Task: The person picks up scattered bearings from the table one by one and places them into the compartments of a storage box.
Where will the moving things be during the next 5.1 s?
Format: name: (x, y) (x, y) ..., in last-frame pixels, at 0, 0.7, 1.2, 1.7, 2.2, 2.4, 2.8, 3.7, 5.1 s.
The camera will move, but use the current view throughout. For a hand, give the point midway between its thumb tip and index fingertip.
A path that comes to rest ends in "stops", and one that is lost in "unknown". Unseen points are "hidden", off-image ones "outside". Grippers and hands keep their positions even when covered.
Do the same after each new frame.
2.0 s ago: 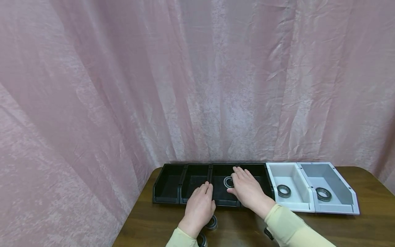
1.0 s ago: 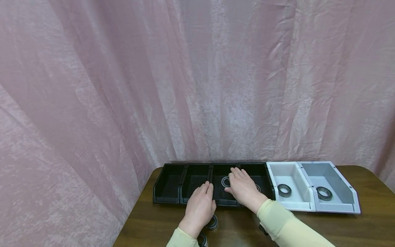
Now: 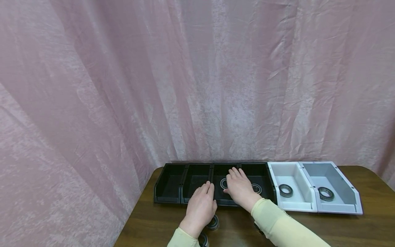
right hand: (224, 183) (223, 185) (224, 187) (225, 189) (226, 191) (226, 191) (222, 187) (229, 181) (260, 194)

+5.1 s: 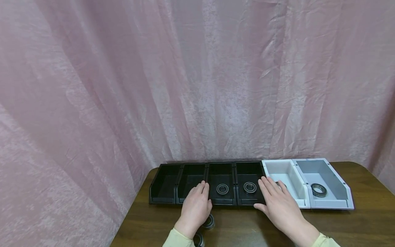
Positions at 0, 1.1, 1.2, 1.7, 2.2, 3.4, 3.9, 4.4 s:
left hand: (207, 191) (207, 192) (207, 192) (205, 193) (201, 201) (197, 230) (197, 231) (198, 237)

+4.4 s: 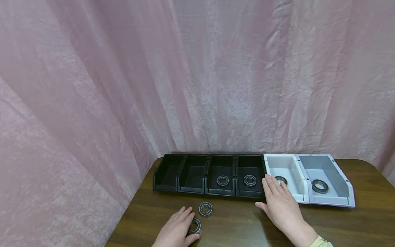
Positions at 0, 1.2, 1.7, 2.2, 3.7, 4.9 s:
metal ball bearing: (194, 226) (193, 227) (193, 226) (193, 226) (191, 201) (191, 187)

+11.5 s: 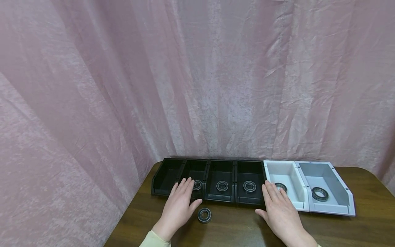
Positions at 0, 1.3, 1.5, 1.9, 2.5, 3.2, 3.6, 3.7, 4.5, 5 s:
left hand: (196, 190) (201, 210) (201, 209) (201, 211) (203, 214) (205, 215) (205, 217) (204, 218) (203, 221) (199, 212)

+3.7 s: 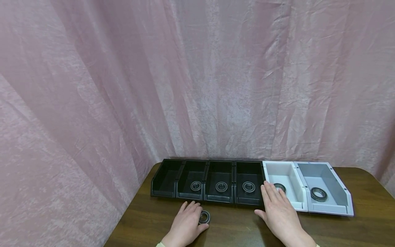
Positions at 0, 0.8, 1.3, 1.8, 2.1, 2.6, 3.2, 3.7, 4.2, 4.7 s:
metal ball bearing: (203, 218) (203, 221) (199, 211) (191, 198) (184, 191) (176, 181) (171, 177) (169, 175) (168, 177) (168, 179)
left hand: (204, 218) (203, 222) (198, 213) (190, 198) (183, 191) (176, 182) (170, 177) (167, 175) (166, 177) (167, 179)

